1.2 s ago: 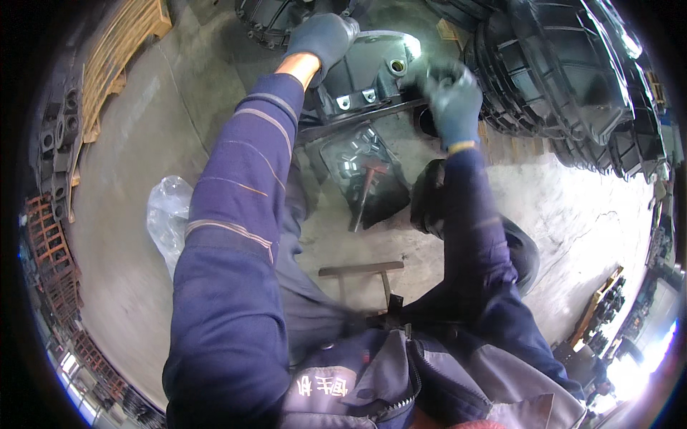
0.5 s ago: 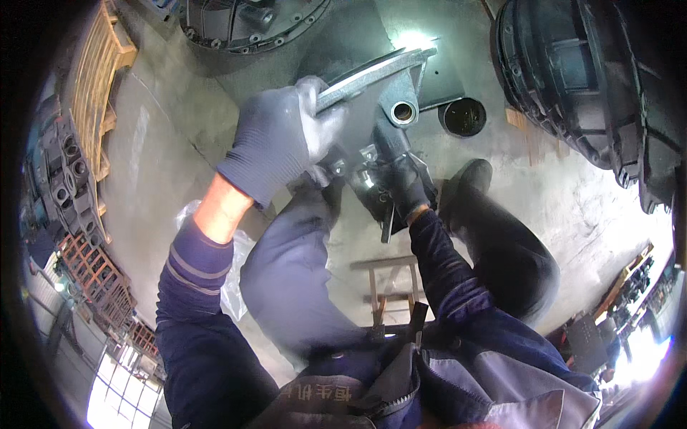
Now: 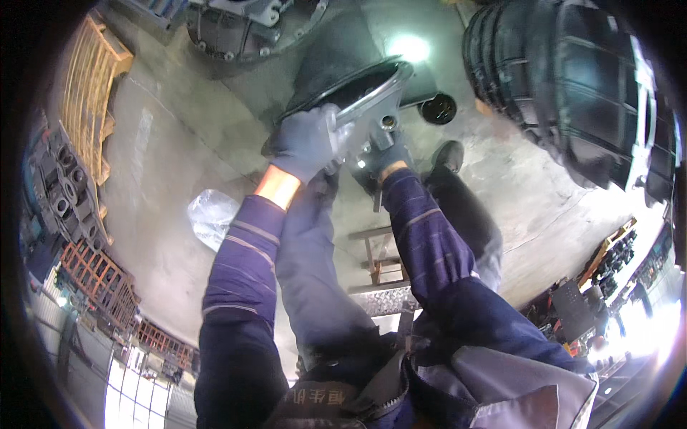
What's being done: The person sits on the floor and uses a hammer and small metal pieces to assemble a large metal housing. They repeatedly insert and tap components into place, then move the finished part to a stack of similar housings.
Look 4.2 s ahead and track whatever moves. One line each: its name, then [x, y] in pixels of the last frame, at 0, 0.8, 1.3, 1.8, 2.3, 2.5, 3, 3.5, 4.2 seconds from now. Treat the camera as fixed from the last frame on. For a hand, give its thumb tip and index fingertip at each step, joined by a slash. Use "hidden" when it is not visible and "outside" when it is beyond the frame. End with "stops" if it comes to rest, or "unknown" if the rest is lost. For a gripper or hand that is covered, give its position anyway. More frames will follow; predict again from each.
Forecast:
dark gray bell-shaped metal housing: [354, 113] [494, 270] [563, 330] [586, 351] [611, 315] [613, 314] [641, 289] [669, 246] hidden
left hand: [349, 127]/[332, 121] [502, 353]/[505, 339] [559, 367]/[556, 355] [588, 371]/[587, 361] [622, 329]/[624, 316] [628, 323]/[629, 309] [649, 301]/[649, 291] unknown
right hand: [366, 134]/[369, 118] [486, 274]/[483, 259] [553, 333]/[556, 313] [581, 350]/[586, 338] [597, 314]/[602, 306] [601, 312]/[605, 303] [630, 292]/[631, 284] [663, 248]/[660, 239] unknown

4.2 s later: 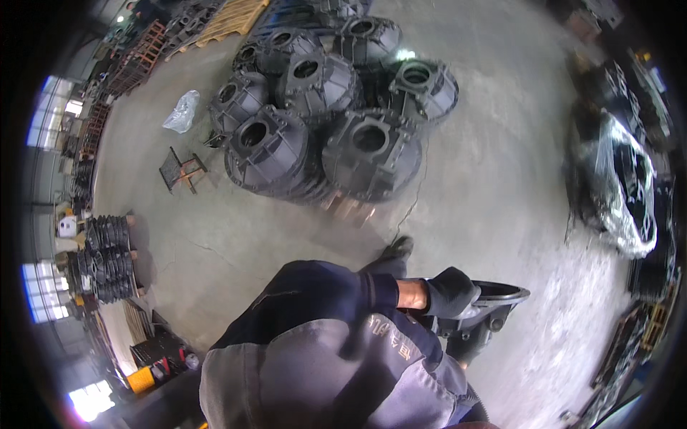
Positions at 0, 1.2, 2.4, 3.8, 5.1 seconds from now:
dark gray bell-shaped metal housing: [478, 316] [469, 81] [417, 87] [411, 80] [416, 82]
left hand: [476, 309]/[465, 301] [462, 93]/[456, 100] [455, 120]/[454, 120] [471, 150]/[467, 152] [419, 388]/[417, 391]
right hand: [470, 322]/[481, 312] [477, 57]/[468, 65] [435, 91]/[424, 85] [426, 72]/[413, 68] [362, 213]/[362, 209]

